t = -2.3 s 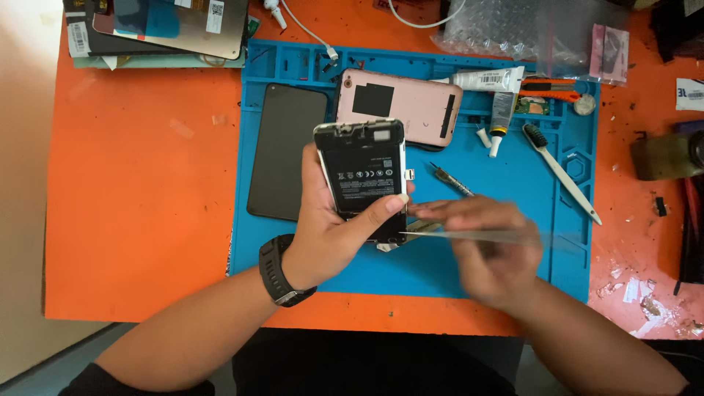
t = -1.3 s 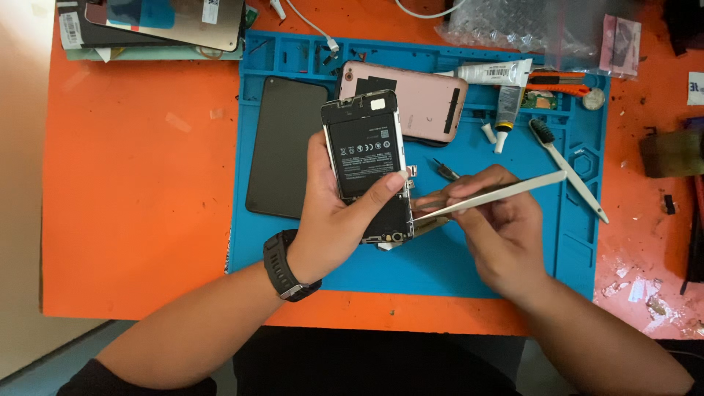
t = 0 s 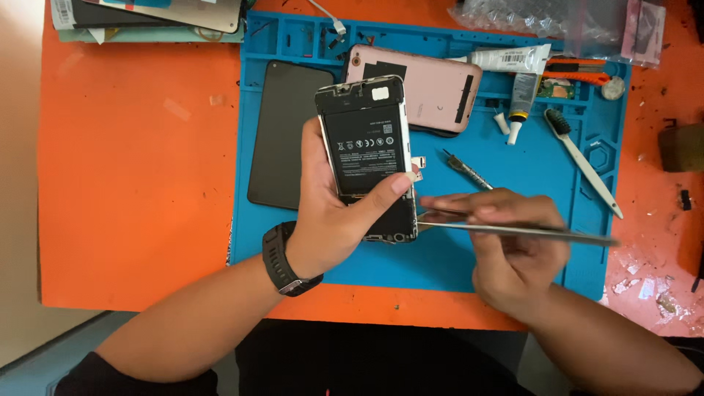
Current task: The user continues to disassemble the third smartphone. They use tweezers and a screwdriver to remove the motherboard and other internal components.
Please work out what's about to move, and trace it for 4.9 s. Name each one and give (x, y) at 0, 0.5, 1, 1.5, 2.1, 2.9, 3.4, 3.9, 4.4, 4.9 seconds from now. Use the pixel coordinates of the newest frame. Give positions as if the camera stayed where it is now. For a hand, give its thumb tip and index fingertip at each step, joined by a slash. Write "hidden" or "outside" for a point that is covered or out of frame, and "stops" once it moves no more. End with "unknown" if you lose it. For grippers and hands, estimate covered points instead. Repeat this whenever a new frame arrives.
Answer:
metal tweezers: (517, 231) (509, 228) (516, 230) (509, 220) (480, 187) (477, 187) (477, 188) (477, 187) (478, 187) (485, 189)
left hand: (403, 187)/(361, 122) (396, 185)/(349, 121) (405, 195)/(357, 131) (406, 199)/(365, 130) (383, 178)/(375, 133) (376, 177)/(368, 127) (377, 180)/(366, 129) (376, 177)/(368, 125) (322, 162)/(366, 128) (319, 161)/(365, 127)
right hand: (478, 229)/(481, 215) (472, 235)/(473, 220) (477, 231)/(479, 221) (467, 226)/(468, 214) (464, 200)/(455, 195) (463, 197)/(453, 190) (463, 197)/(454, 190) (463, 196)/(454, 191) (462, 197)/(452, 192) (466, 201)/(459, 194)

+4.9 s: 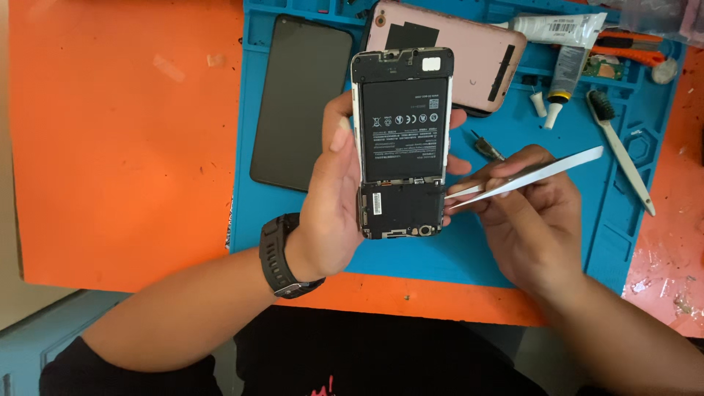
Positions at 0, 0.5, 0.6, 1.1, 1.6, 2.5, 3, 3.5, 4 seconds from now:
opened smartphone with exposed battery: (403, 145) (404, 152) (407, 153) (419, 155) (477, 183) (432, 176) (437, 187) (441, 192) (443, 187)
metal tweezers: (526, 178) (517, 189) (511, 188) (617, 180) (604, 152) (606, 190) (603, 210) (595, 186) (589, 200)
left hand: (346, 138)/(399, 99) (351, 147)/(398, 105) (354, 149)/(397, 108) (378, 142)/(446, 115) (423, 175)/(419, 126) (459, 194)/(449, 128) (463, 212)/(453, 147) (465, 217)/(458, 156) (464, 211)/(459, 151)
right hand: (501, 190)/(493, 182) (490, 199)/(480, 190) (491, 198)/(479, 191) (594, 186)/(623, 172) (540, 164)/(572, 188) (556, 195)/(589, 185) (542, 208)/(560, 194) (544, 199)/(555, 186) (539, 195)/(558, 190)

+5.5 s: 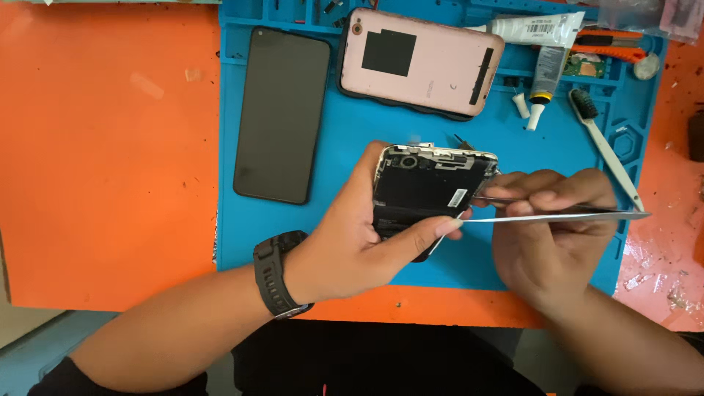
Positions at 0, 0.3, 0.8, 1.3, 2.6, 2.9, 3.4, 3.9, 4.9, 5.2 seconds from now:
opened smartphone with exposed battery: (426, 204) (425, 204) (428, 214) (429, 216) (448, 269) (443, 279) (443, 279) (444, 276) (460, 273) (460, 268)
metal tweezers: (557, 216) (561, 220) (591, 233) (583, 232) (632, 328) (620, 341) (612, 329) (600, 344) (619, 231) (622, 220)
left hand: (447, 231)/(435, 174) (445, 232)/(434, 173) (447, 245)/(440, 182) (452, 244)/(437, 184) (443, 281)/(454, 260) (427, 276)/(454, 265) (434, 279)/(456, 267) (443, 286)/(457, 266) (448, 287)/(456, 269) (448, 287)/(460, 260)
right hand: (515, 210)/(544, 208) (524, 213)/(549, 211) (550, 225)/(576, 220) (536, 224)/(566, 219) (585, 340)/(630, 312) (565, 354)/(600, 319) (573, 343)/(596, 312) (573, 332)/(516, 299) (552, 248)/(557, 230) (550, 239)/(558, 225)

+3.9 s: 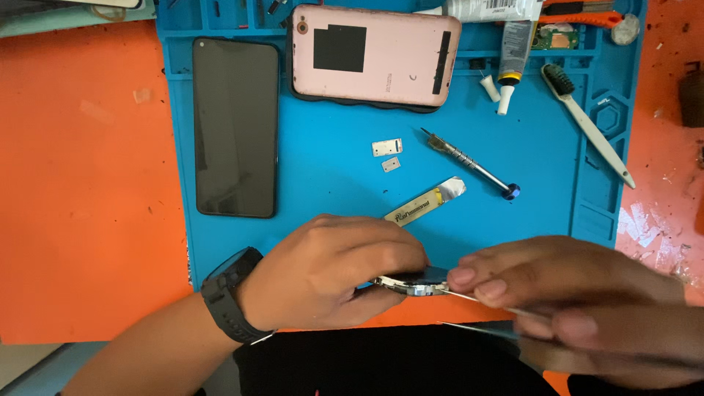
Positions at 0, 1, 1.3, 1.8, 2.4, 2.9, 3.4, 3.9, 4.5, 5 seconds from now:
opened smartphone with exposed battery: (411, 283) (430, 277) (429, 272) (426, 266) (430, 282) (430, 271) (433, 274) (402, 229) (399, 237) (400, 244)
metal tweezers: (577, 345) (584, 225) (585, 213) (572, 308) (582, 219) (579, 257) (542, 192) (550, 149) (532, 148) (516, 153)
left hand: (412, 293)/(423, 272) (420, 293)/(425, 273) (419, 293)/(429, 264) (418, 287)/(427, 261) (415, 296)/(426, 273) (421, 292)/(424, 264) (424, 294)/(421, 264) (424, 278)/(416, 205) (426, 285)/(416, 202) (425, 294)/(409, 224)
right hand: (551, 332)/(488, 301) (516, 246)/(519, 228) (512, 238)/(518, 222) (538, 317)/(536, 282) (511, 248)/(519, 228) (535, 267)/(537, 241) (497, 231)/(502, 219) (503, 162)/(512, 155) (494, 169)/(494, 155) (483, 176)/(484, 165)

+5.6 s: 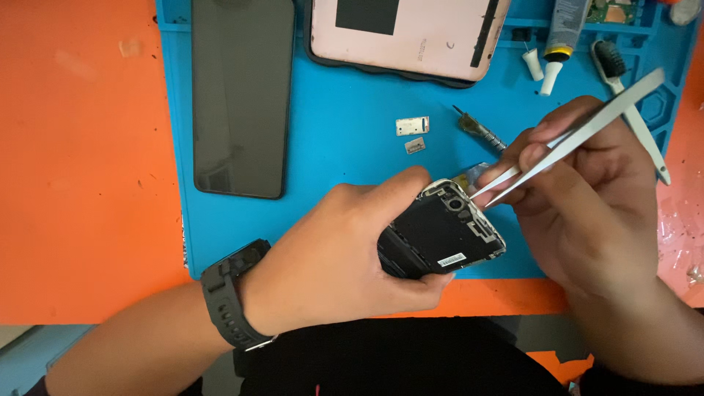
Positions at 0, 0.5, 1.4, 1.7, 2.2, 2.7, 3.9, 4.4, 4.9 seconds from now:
opened smartphone with exposed battery: (429, 234) (428, 240) (438, 272) (439, 267) (428, 290) (434, 282) (442, 272) (431, 233) (421, 211)
metal tweezers: (572, 139) (599, 151) (639, 309) (643, 294) (631, 354) (626, 343) (626, 272) (642, 229) (531, 187)
left hand: (453, 296)/(444, 212) (453, 298)/(442, 223) (451, 290)/(413, 251) (450, 281)/(412, 250) (447, 267)/(416, 267) (449, 262)/(418, 262) (435, 265)/(406, 248) (427, 244)/(420, 215) (406, 263)/(409, 198)
right hand: (526, 158)/(532, 146) (535, 166)/(550, 153) (584, 326)/(614, 283) (605, 308)/(608, 268) (580, 375)/(608, 329) (569, 362)/(601, 324) (609, 297)/(559, 264) (669, 262)/(600, 234) (455, 216)/(458, 189)

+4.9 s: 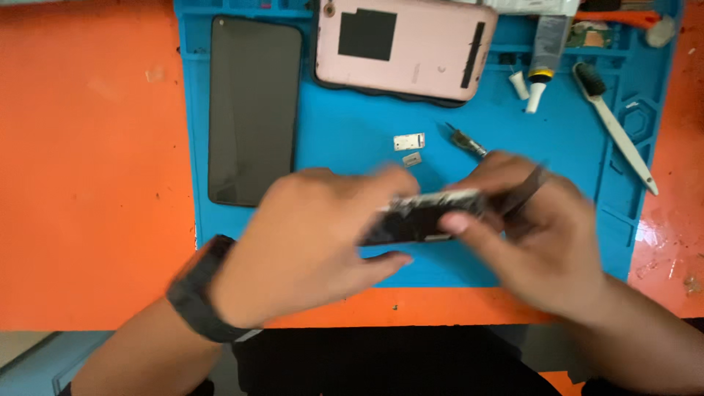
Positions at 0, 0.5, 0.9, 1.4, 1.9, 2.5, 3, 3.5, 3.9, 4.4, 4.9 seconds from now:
opened smartphone with exposed battery: (418, 219) (411, 230) (403, 248) (321, 135) (326, 147) (325, 166) (313, 190) (315, 178) (328, 168) (337, 120) (351, 125)
metal tweezers: (517, 196) (608, 294) (610, 326) (651, 214) (565, 264) (552, 281) (519, 309) (497, 281) (503, 230) (592, 208) (458, 194)
left hand: (405, 268)/(406, 206) (392, 242)/(380, 198) (343, 251)/(380, 219) (330, 162)/(318, 116) (373, 200)/(331, 105) (378, 213)/(319, 123) (388, 238)/(263, 154) (387, 227)/(268, 130) (392, 209)/(314, 112) (330, 163)/(335, 95) (375, 201)/(315, 109)
right hand: (449, 223)/(452, 198) (470, 278)/(518, 259) (487, 311)/(520, 279) (638, 211)/(560, 214) (495, 260)/(514, 249) (473, 275)/(477, 264) (479, 320)/(471, 286) (464, 291)/(459, 275) (451, 254)/(454, 251) (522, 221)/(519, 195) (394, 249)/(445, 154)

